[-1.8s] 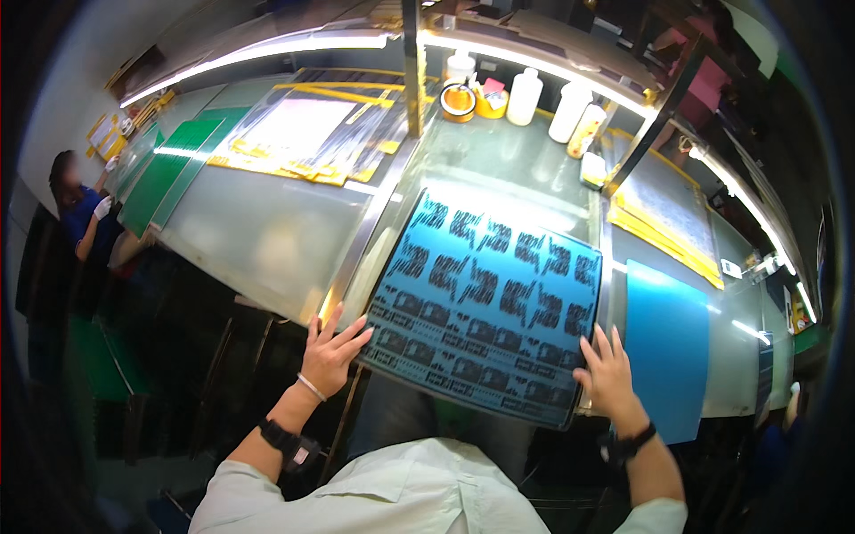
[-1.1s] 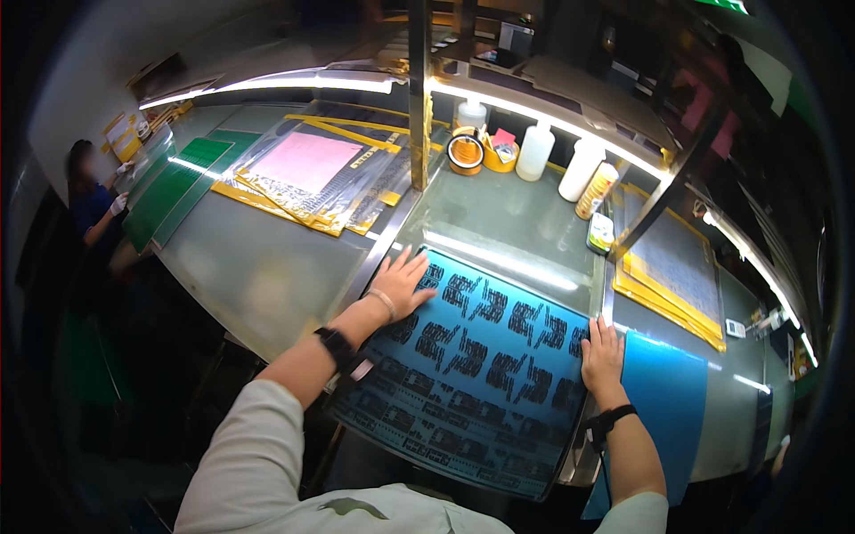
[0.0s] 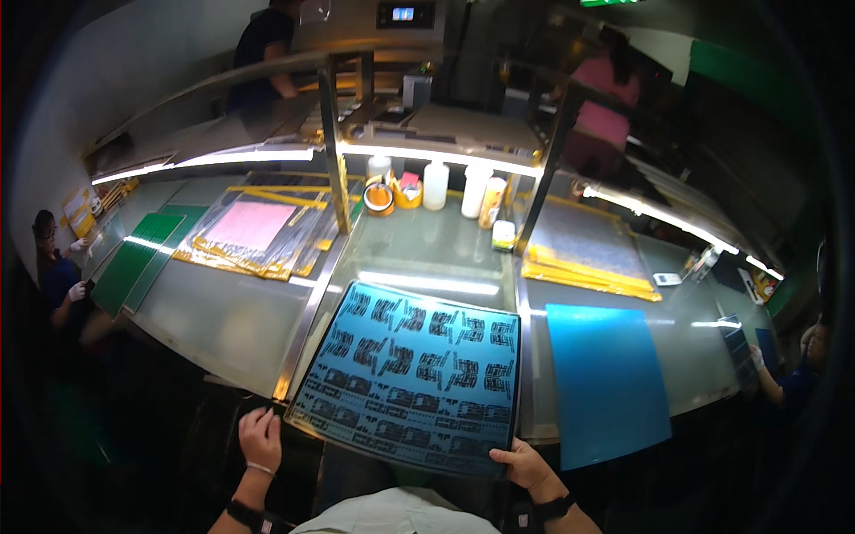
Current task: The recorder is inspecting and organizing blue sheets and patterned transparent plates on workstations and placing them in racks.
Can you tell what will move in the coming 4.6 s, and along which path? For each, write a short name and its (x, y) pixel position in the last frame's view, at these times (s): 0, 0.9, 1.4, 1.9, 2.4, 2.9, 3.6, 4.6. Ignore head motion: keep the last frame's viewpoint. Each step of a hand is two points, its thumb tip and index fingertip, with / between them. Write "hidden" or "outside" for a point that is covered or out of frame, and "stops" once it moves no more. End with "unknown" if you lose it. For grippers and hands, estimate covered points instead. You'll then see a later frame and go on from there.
blue board with circuit-patterned film: (412, 376) (684, 118) hidden hidden hidden hidden hidden hidden
plain blue sheet: (608, 380) (608, 380) (608, 380) (583, 422) hidden hidden hidden hidden
left hand: (282, 424)/(271, 410) (405, 430)/(408, 392) (393, 443)/(394, 399) (370, 430)/(386, 383) (362, 387)/(393, 365) (361, 376)/(395, 356) (364, 374)/(395, 354) (357, 378)/(391, 358)
right hand: (494, 451)/(484, 439) (699, 152)/(696, 146) (672, 335)/(685, 336) (603, 482)/(591, 481) unknown

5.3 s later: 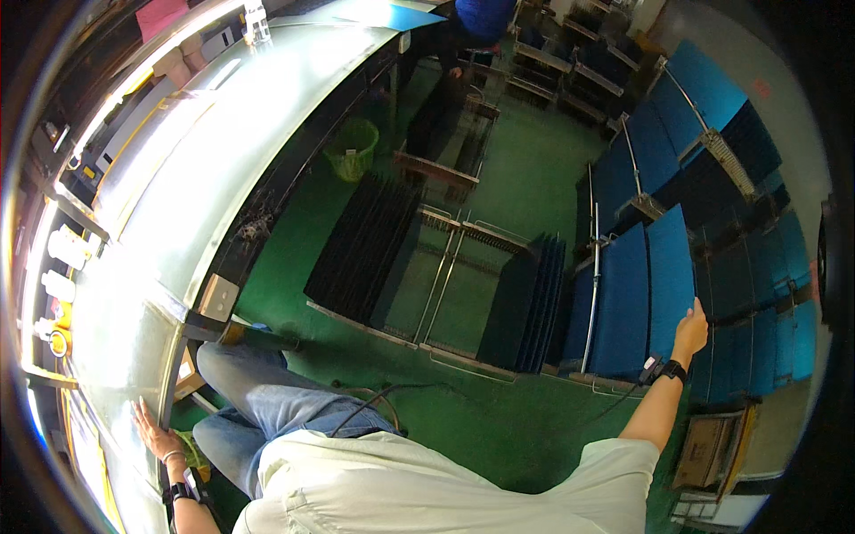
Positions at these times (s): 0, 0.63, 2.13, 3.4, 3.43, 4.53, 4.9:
plain blue sheet: (671, 278) (667, 294) (680, 299) (669, 292) (668, 292) (656, 278) (663, 288)
left hand: (165, 433)/(138, 400) (159, 429)/(134, 399) (160, 426)/(137, 395) (164, 430)/(141, 399) (165, 429)/(142, 397) (158, 402)/(137, 388) (179, 361)/(166, 336)
right hand: (692, 313)/(697, 300) (683, 310)/(691, 292) (699, 330)/(708, 314) (681, 317)/(688, 302) (681, 319)/(689, 303) (676, 320)/(685, 305) (664, 343)/(673, 333)

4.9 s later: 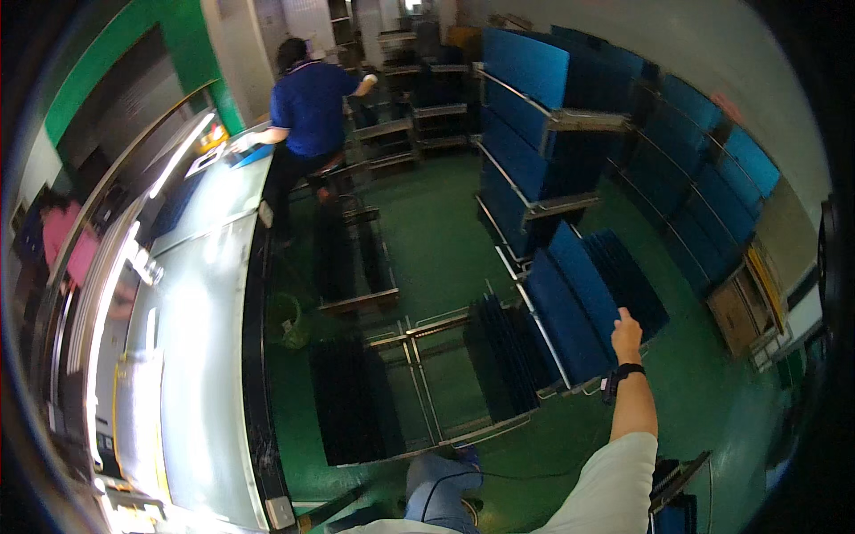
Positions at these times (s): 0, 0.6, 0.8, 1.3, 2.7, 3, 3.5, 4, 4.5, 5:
plain blue sheet: (588, 291) (593, 270) (608, 270) (640, 272) (412, 353) (423, 357) (440, 370) (438, 386) (443, 371) (441, 367)
plain blue sheet: (561, 318) (561, 318) (561, 318) (561, 318) (557, 337) (558, 337) (554, 333) (569, 323) (597, 288) (598, 298)
left hand: outside (302, 493)/(300, 488) (353, 438)/(345, 434) (591, 357)/(567, 373) (339, 411)/(349, 407) (359, 417)/(369, 412) (365, 417)/(371, 410) (364, 439)/(369, 431) (368, 419)/(376, 414) (365, 409)/(372, 406)
right hand: (618, 324)/(622, 309) (626, 293)/(630, 288) (641, 298)/(645, 294) (675, 317)/(676, 319) (596, 390)/(593, 371) (600, 381)/(595, 370) (583, 349)/(585, 348) (589, 329)/(590, 330) (630, 308)/(629, 309) (628, 321)/(629, 321)

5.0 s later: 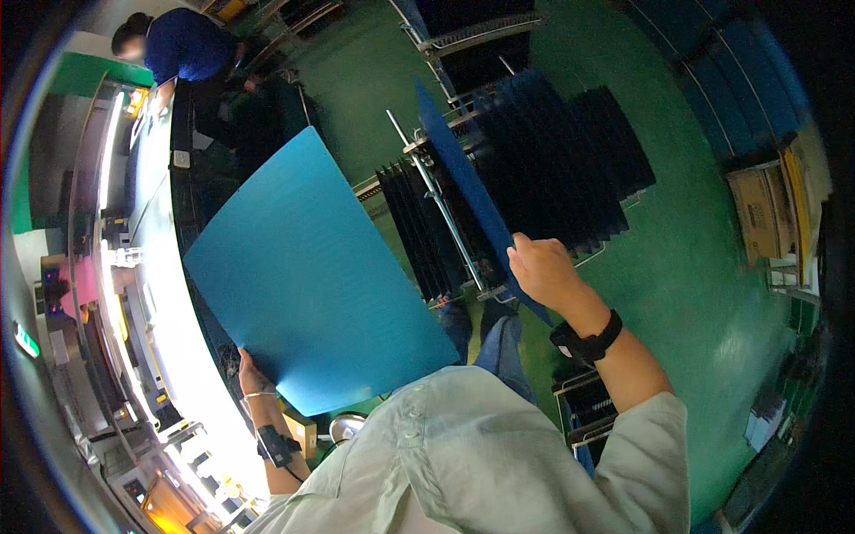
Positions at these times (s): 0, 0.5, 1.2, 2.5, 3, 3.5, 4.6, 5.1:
plain blue sheet: (314, 280) (309, 279) (308, 282) (589, 135) (502, 189) (481, 190) (453, 180) hidden
plain blue sheet: (477, 200) (474, 201) (474, 201) (451, 210) stops
left hand: (239, 347)/(253, 336) (236, 345)/(249, 336) (238, 353)/(250, 341) (468, 289)/(494, 259) (455, 301)/(484, 274) (459, 297)/(483, 276) (436, 311)/(441, 280) (425, 491)/(432, 489)
right hand: (511, 252)/(518, 247) (506, 255)/(513, 253) (509, 260)/(516, 260) (665, 300)/(670, 299) (554, 283)/(558, 276) (530, 274)/(532, 263) (484, 241)/(493, 217) (468, 234)/(478, 198)

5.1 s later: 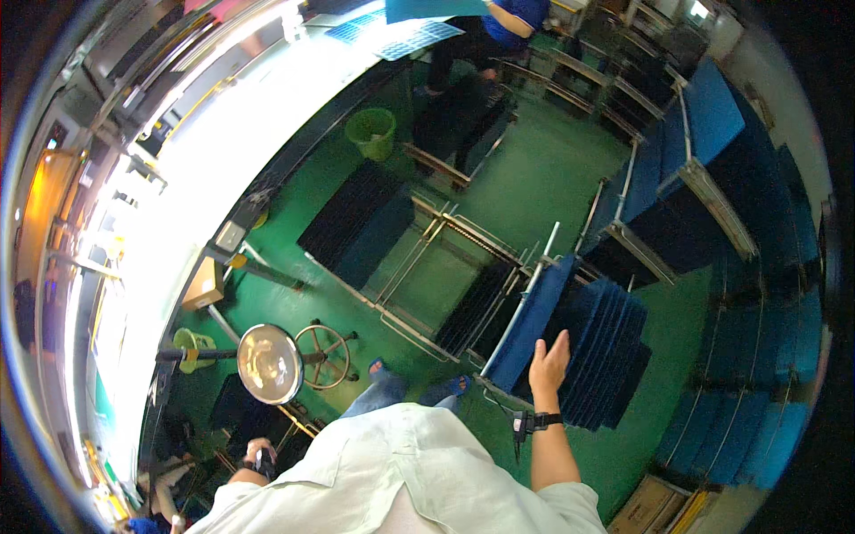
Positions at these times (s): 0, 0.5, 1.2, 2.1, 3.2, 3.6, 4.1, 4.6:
dark grid-patterned transparent plate: hidden hidden hidden (139, 103) (154, 98) (185, 96) (260, 160) (227, 169)
left hand: (261, 446)/(266, 450) (279, 414)/(279, 409) (332, 461)/(337, 461) (253, 416)/(258, 415) (256, 434)/(261, 439) (243, 400)/(249, 402) (245, 393)/(249, 394) (266, 495)/(270, 493)
right hand: (535, 345)/(559, 335) (491, 346)/(499, 330) (341, 259)/(341, 252) (293, 272)/(297, 264) (173, 90)/(181, 104) (221, 101)/(221, 102) (301, 181)/(304, 191) (194, 320)/(200, 320)

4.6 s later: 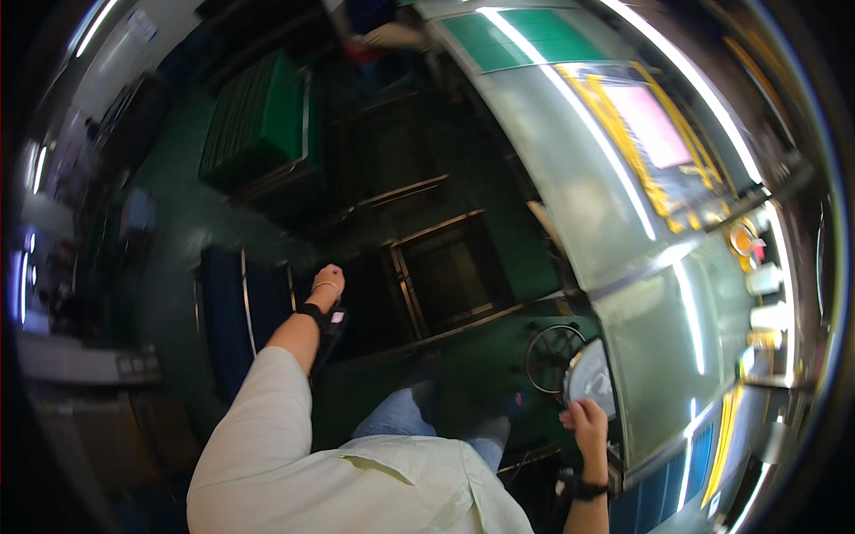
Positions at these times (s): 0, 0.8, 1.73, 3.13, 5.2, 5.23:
dark grid-patterned transparent plate: (661, 487) (661, 487) (661, 487) (661, 487) (662, 533) (658, 524)
plain blue sheet: hidden (361, 300) (360, 207) (628, 360) (647, 379) (647, 379)
left hand: (342, 279)/(344, 280) (368, 318)/(363, 322) (325, 277)/(347, 273) (579, 382)/(573, 383) (606, 420)/(585, 426) (615, 429)/(592, 434)
right hand: (573, 405)/(569, 407) (563, 436)/(560, 436) (528, 308)/(522, 308) (650, 447)/(656, 438) outside outside

